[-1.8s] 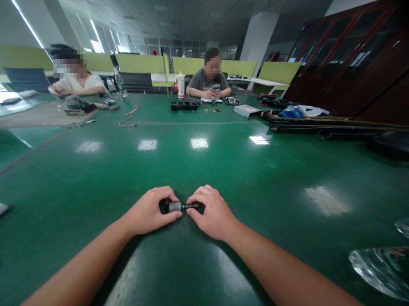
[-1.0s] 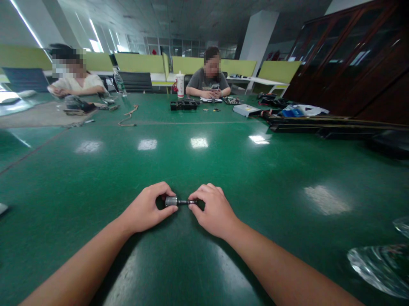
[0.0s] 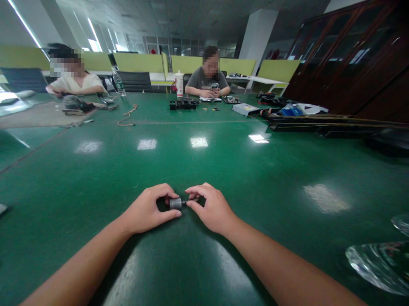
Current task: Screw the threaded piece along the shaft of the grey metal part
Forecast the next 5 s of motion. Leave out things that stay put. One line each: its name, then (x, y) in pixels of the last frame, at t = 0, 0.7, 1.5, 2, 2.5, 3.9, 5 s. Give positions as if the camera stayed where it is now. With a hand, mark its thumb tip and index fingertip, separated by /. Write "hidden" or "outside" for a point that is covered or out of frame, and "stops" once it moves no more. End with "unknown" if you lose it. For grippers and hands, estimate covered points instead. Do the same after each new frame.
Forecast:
right hand: (190, 203)/(185, 194) (187, 209)/(184, 205) (186, 209)/(183, 205) (186, 209)/(184, 205) (186, 210)/(186, 206) (189, 204)/(187, 200) (189, 205)/(184, 199)

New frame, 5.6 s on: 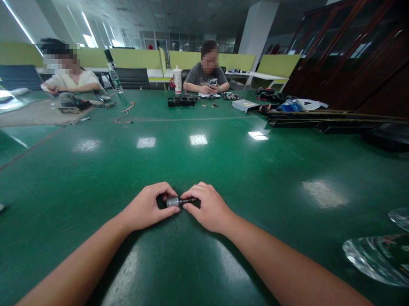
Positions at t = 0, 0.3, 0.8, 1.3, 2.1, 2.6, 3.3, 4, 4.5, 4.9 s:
small black threaded piece: (186, 201) (185, 201) (186, 201) (186, 201) (188, 199) (189, 197) (196, 190) (188, 198) (186, 200) (186, 201)
left hand: (177, 209)/(175, 201) (178, 209)/(175, 202) (178, 208)/(175, 202) (177, 208)/(175, 202) (176, 206)/(173, 200) (175, 203)/(172, 198) (174, 200)/(170, 195) (178, 208)/(175, 199) stops
right hand: (185, 205)/(181, 201) (183, 205)/(179, 201) (183, 205)/(180, 202) (183, 206)/(181, 202) (186, 203)/(183, 200) (188, 200)/(184, 197) (195, 192)/(191, 189) (187, 201)/(182, 192) (185, 206)/(180, 201) (185, 206)/(181, 201)

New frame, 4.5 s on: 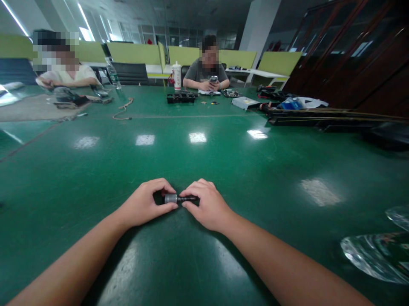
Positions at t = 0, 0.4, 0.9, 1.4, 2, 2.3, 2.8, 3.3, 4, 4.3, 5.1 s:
small black threaded piece: (185, 198) (185, 199) (185, 199) (185, 199) (186, 198) (186, 197) (187, 196) (194, 190) (194, 190) (187, 197) (186, 199)
left hand: (176, 205)/(174, 198) (177, 204)/(175, 198) (178, 205)/(175, 199) (178, 204)/(175, 198) (177, 207)/(173, 199) (176, 203)/(172, 198) (174, 203)/(169, 197) (172, 198)/(167, 194) (172, 197)/(167, 194) (175, 204)/(171, 197) (178, 208)/(173, 201)
right hand: (184, 204)/(179, 198) (184, 204)/(180, 199) (182, 203)/(179, 199) (183, 203)/(179, 200) (183, 203)/(181, 199) (183, 201)/(181, 197) (185, 200)/(182, 197) (194, 193)/(190, 191) (192, 189)/(187, 187) (186, 200)/(180, 190) (184, 204)/(180, 200)

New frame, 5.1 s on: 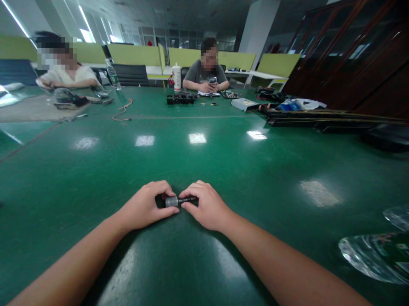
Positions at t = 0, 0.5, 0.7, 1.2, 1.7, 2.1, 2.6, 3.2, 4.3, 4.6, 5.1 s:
grey metal cylindrical part with shaft: (172, 201) (171, 201) (171, 201) (171, 201) (170, 200) (170, 199) (168, 198) (165, 192) (165, 193) (169, 197) (169, 200)
small black threaded piece: (185, 200) (184, 200) (184, 200) (184, 200) (186, 199) (188, 197) (189, 195) (194, 189) (194, 189) (187, 197) (184, 199)
left hand: (177, 209)/(172, 201) (176, 208)/(173, 201) (176, 207)/(173, 201) (176, 207)/(172, 200) (176, 206)/(172, 199) (175, 204)/(171, 198) (174, 203)/(169, 197) (171, 197)/(165, 192) (172, 197)/(167, 192) (174, 203)/(170, 196) (174, 206)/(171, 198)
right hand: (183, 204)/(179, 201) (182, 204)/(179, 201) (182, 206)/(179, 202) (182, 204)/(179, 202) (184, 203)/(181, 200) (186, 201)/(183, 198) (188, 198)/(184, 195) (193, 191)/(190, 189) (192, 192)/(189, 189) (186, 200)/(181, 190) (183, 203)/(178, 199)

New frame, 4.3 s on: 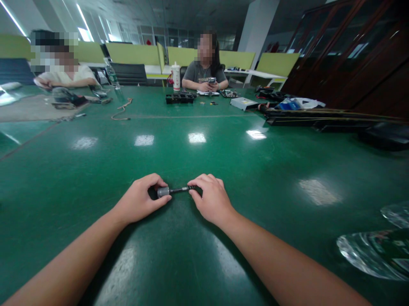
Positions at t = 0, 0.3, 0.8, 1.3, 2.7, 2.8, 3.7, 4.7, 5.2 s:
grey metal cylindrical part with shaft: (164, 192) (167, 196) (167, 199) (170, 201) (167, 198) (166, 198) (162, 193) (168, 200) (169, 200)
small black threaded piece: (192, 188) (185, 195) (183, 197) (182, 199) (185, 196) (186, 197) (192, 190) (181, 199) (182, 200)
left hand: (170, 196)/(165, 191) (172, 202)/(169, 195) (173, 205)/(169, 197) (175, 207)/(170, 200) (171, 203)/(166, 198) (170, 203)/(167, 197) (167, 198)/(164, 193) (173, 206)/(168, 199) (174, 206)/(170, 199)
right hand: (191, 191)/(187, 187) (185, 198)/(179, 189) (181, 201)/(177, 198) (179, 203)/(176, 200) (184, 201)/(180, 198) (184, 201)/(181, 198) (191, 194)/(188, 191) (179, 204)/(175, 199) (180, 205)/(177, 201)

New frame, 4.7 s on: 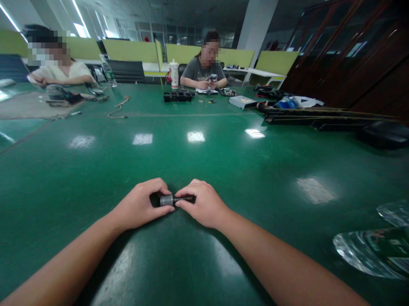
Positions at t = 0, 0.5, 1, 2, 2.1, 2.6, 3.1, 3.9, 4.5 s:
grey metal cylindrical part with shaft: (166, 201) (167, 201) (167, 201) (165, 199) (165, 199) (160, 193) (160, 192) (167, 201) (167, 201)
small black threaded piece: (180, 199) (181, 200) (180, 199) (183, 197) (184, 197) (190, 189) (190, 189) (182, 198) (181, 199)
left hand: (172, 207)/(167, 199) (172, 206)/(168, 200) (171, 206)/(169, 200) (169, 205)/(165, 198) (169, 205)/(165, 197) (166, 197)/(162, 192) (166, 197)/(162, 191) (172, 209)/(169, 199) (173, 207)/(169, 199)
right hand: (177, 204)/(173, 200) (178, 205)/(175, 201) (179, 204)/(175, 201) (183, 201)/(179, 199) (183, 201)/(179, 198) (189, 193)/(186, 189) (189, 192)/(185, 189) (182, 202)/(177, 196) (181, 203)/(176, 199)

